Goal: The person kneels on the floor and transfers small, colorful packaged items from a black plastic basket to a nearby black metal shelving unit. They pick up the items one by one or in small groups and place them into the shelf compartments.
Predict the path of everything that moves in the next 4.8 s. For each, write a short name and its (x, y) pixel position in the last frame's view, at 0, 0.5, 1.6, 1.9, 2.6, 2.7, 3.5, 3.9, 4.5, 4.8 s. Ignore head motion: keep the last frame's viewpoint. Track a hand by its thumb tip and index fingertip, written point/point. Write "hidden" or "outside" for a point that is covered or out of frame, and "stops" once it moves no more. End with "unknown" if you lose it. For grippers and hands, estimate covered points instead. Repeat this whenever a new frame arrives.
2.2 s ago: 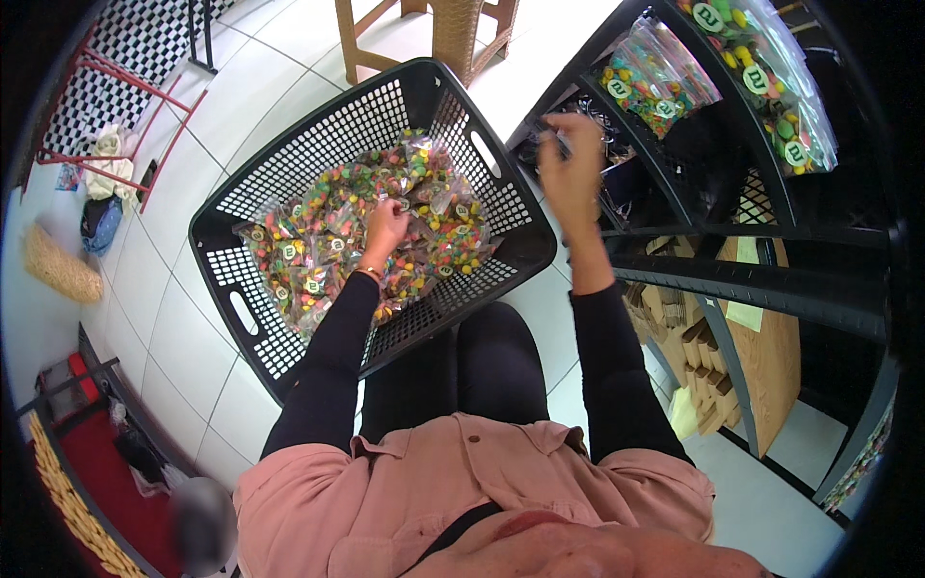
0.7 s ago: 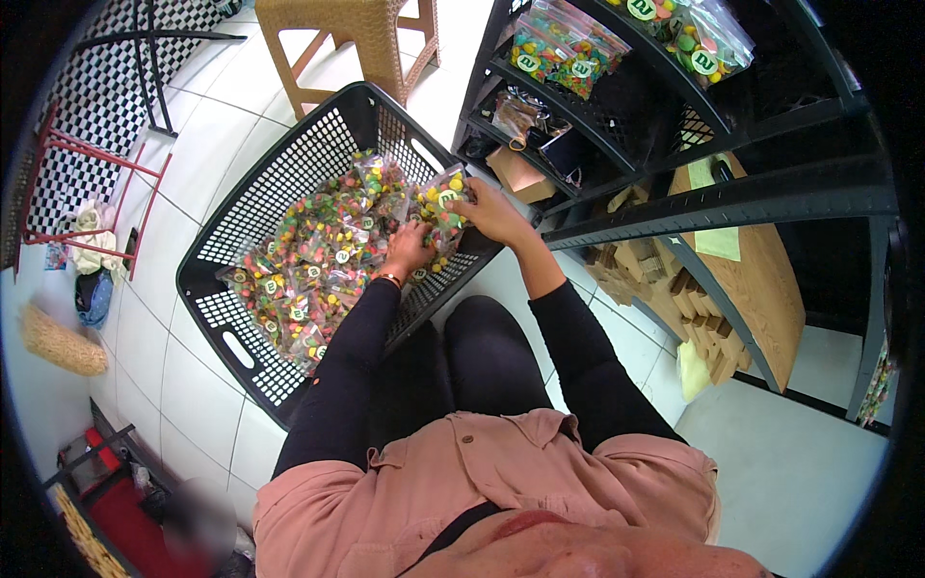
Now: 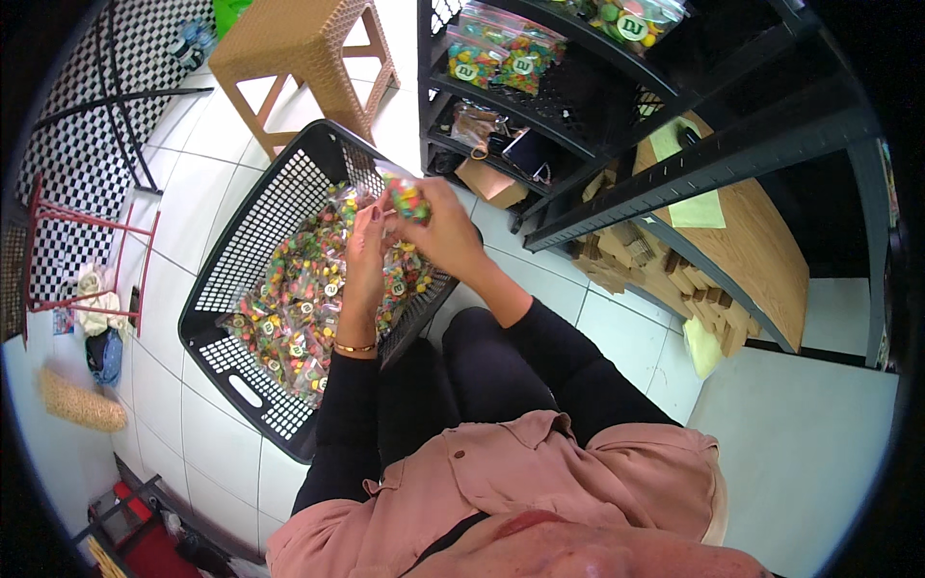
clear bag of colorful candy: (406, 198) (557, 73) (520, 68) stops
clear bag of colorful candy: hidden hidden hidden hidden (394, 255) (388, 254) (439, 234) (562, 87) (596, 60) (587, 53)
left hand: (378, 210)/(391, 194) (413, 238)/(420, 225) (404, 288)/(396, 269) (402, 286)/(398, 276) (382, 256)/(381, 265) (377, 245)/(382, 255) (428, 229)/(428, 212) (486, 149)/(484, 124) (495, 131)/(486, 91) (424, 193)/(422, 170)
right hand: (401, 220)/(415, 185) (556, 73)/(565, 68) (491, 121)/(502, 101) (423, 212)/(416, 204) (423, 265)/(405, 234) (415, 269)/(398, 232) (450, 232)/(450, 218) (571, 96)/(578, 87) (603, 48)/(619, 43) (596, 46)/(610, 51)

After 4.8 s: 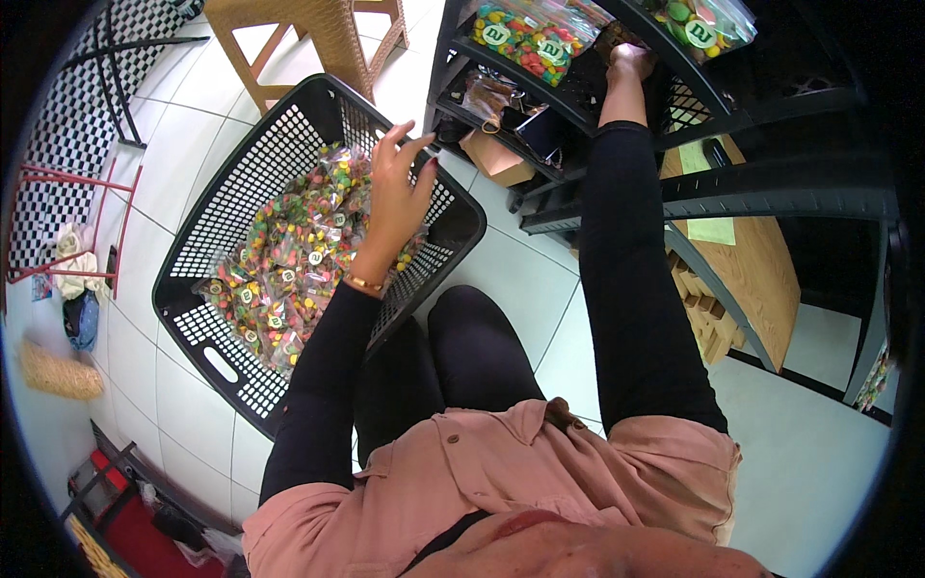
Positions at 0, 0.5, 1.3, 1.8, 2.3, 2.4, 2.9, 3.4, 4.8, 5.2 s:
clear bag of colorful candy: hidden hidden hidden hidden (235, 261) (234, 261) (414, 187) (629, 67) (616, 48) (616, 48)
left hand: (429, 165)/(429, 140) (299, 249)/(298, 239) (390, 251)/(374, 220) (351, 248)/(346, 243) (257, 242)/(239, 235) (255, 241)/(241, 241) (410, 226)/(397, 220) (445, 263)/(447, 253) (347, 250)/(350, 235) (363, 283)/(357, 250)
right hand: (630, 36)/(642, 43) (615, 54)/(646, 51) (426, 221)/(420, 208) (421, 225)/(422, 212) (422, 226)/(422, 214) (421, 226)/(421, 214) (415, 186)/(414, 171) (625, 68)/(651, 64) (516, 130)/(513, 117) (407, 244)/(403, 233)

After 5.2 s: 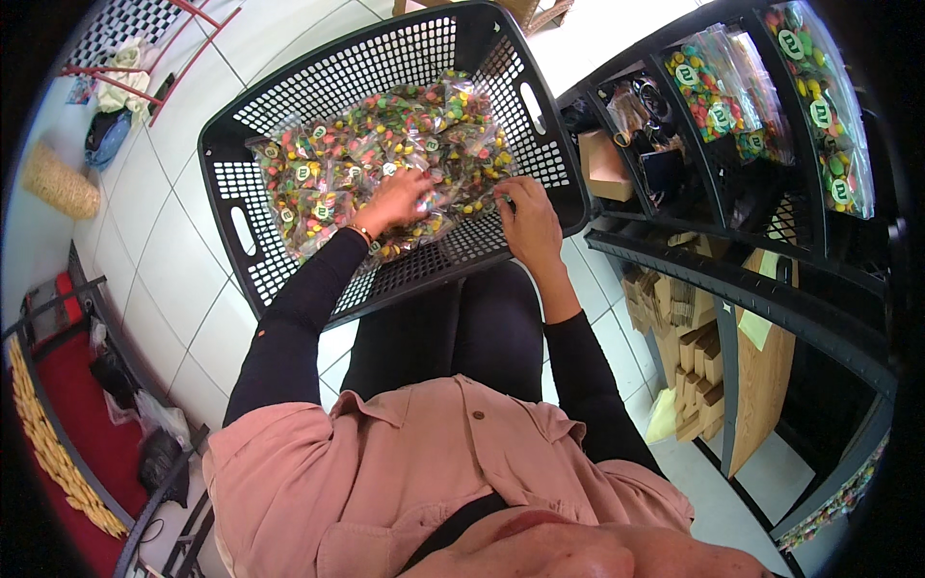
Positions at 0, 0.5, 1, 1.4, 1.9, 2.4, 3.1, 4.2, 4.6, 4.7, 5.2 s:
clear bag of colorful candy: hidden hidden (396, 184) (491, 183) (561, 202) (765, 178) (761, 155) (757, 147) stops
clear bag of colorful candy: hidden hidden hidden hidden hidden hidden hidden hidden (371, 146) (395, 160) (514, 216)
left hand: (425, 215)/(435, 180) (392, 212)/(399, 195) (391, 186)/(384, 182) (462, 214)/(463, 199) (535, 202)/(538, 170) (520, 186)/(526, 161) (377, 143)/(374, 132) (377, 156)/(356, 137) (374, 153)/(375, 154) (384, 151)/(403, 150) (489, 170)/(513, 198)
right hand: (503, 200)/(505, 188) (502, 199)/(507, 192) (499, 200)/(504, 191) (491, 180)/(477, 171) (575, 221)/(585, 179) (739, 173)/(757, 185) (741, 151)/(758, 171) (521, 187)/(523, 171) (491, 189)/(492, 171) (474, 192)/(476, 166) (533, 230)/(537, 185)

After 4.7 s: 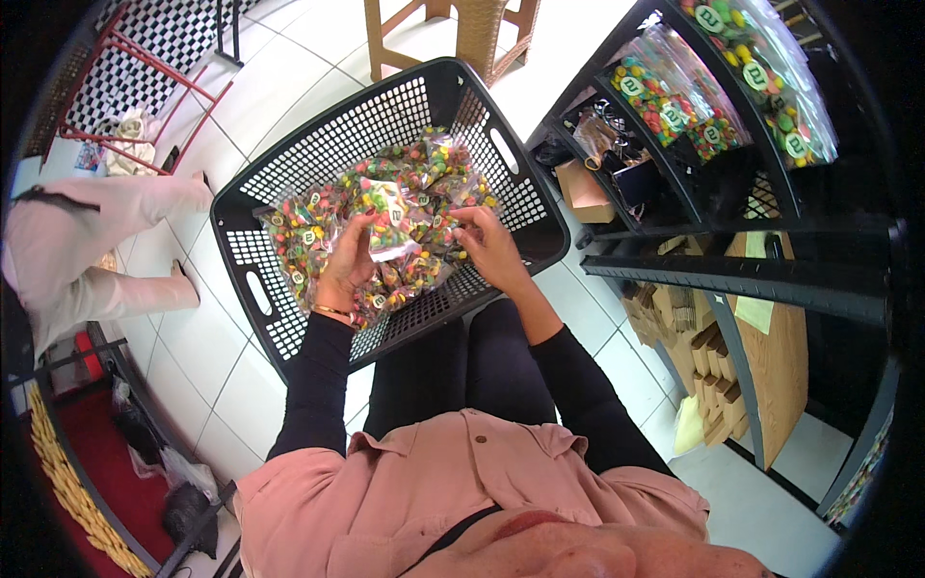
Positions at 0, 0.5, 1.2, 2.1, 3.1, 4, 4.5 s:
clear bag of colorful candy: (386, 218) (494, 252) (708, 132) (707, 136) (707, 136) (707, 136) hidden
clear bag of colorful candy: hidden hidden hidden hidden hidden (597, 186) (703, 142)
left hand: (375, 211)/(392, 209) (466, 215)/(495, 236) (389, 222)/(393, 215) (403, 190)/(395, 182) (411, 213)/(403, 210) (484, 251)/(493, 239) (434, 228)/(439, 220)
right hand: (461, 237)/(458, 213) (514, 262)/(509, 221) (700, 140)/(725, 149) (504, 224)/(506, 200) (501, 227)/(504, 212) (587, 203)/(594, 185) (695, 148)/(708, 150)

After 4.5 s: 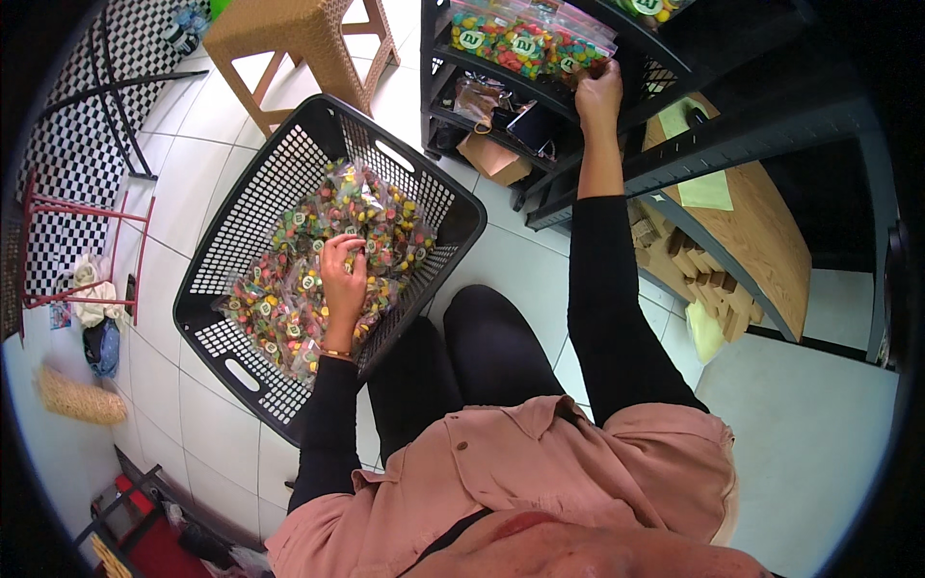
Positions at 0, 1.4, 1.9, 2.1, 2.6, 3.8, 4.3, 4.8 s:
clear bag of colorful candy: hidden (338, 221) (442, 221) (452, 235) (583, 56) (556, 67) stops
left hand: (360, 254)/(361, 246) (355, 247)/(335, 237) (437, 290)/(427, 260) (447, 297)/(443, 266) (395, 293)/(392, 273) (295, 274)/(290, 265) (338, 244)/(333, 235) (337, 249)/(322, 243)
right hand: (575, 65)/(591, 61) (392, 242)/(390, 218) (460, 228)/(446, 207) (457, 239)/(444, 215) (572, 74)/(598, 68) (439, 223)/(433, 202) (434, 233)/(434, 218) (433, 236)/(433, 223)

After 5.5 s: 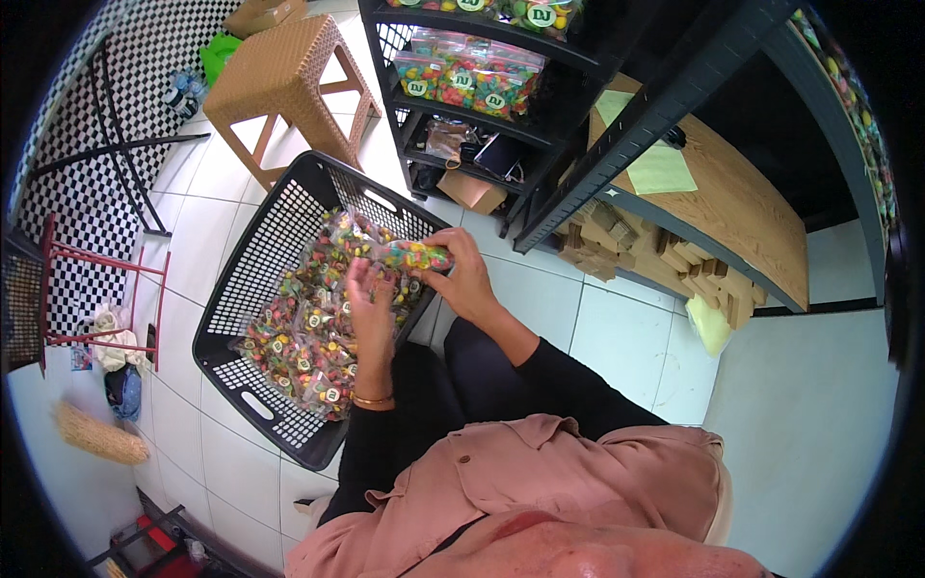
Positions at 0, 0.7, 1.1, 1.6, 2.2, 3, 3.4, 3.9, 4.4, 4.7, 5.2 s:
clear bag of colorful candy: (410, 257) (499, 171) (520, 111) (452, 98) (458, 87) (460, 83) (476, 83) (467, 82) stops
left hand: (386, 271)/(370, 261) (471, 193)/(466, 159) (465, 117)/(461, 101) (468, 136)/(448, 101) (451, 101)/(440, 76) (446, 100)/(440, 74) (460, 97)/(454, 71) (456, 99)/(446, 75) (393, 203)/(385, 189) (298, 306)/(295, 297) (334, 285)/(330, 280)
right hand: (418, 274)/(424, 246) (490, 202)/(512, 173) (508, 136)/(529, 122) (466, 145)/(478, 114) (481, 60)/(475, 47) (494, 99)/(525, 84) (504, 100)/(537, 78) (497, 102)/(536, 70) (454, 123)/(450, 95) (455, 120)/(454, 95) (413, 258)/(405, 250)

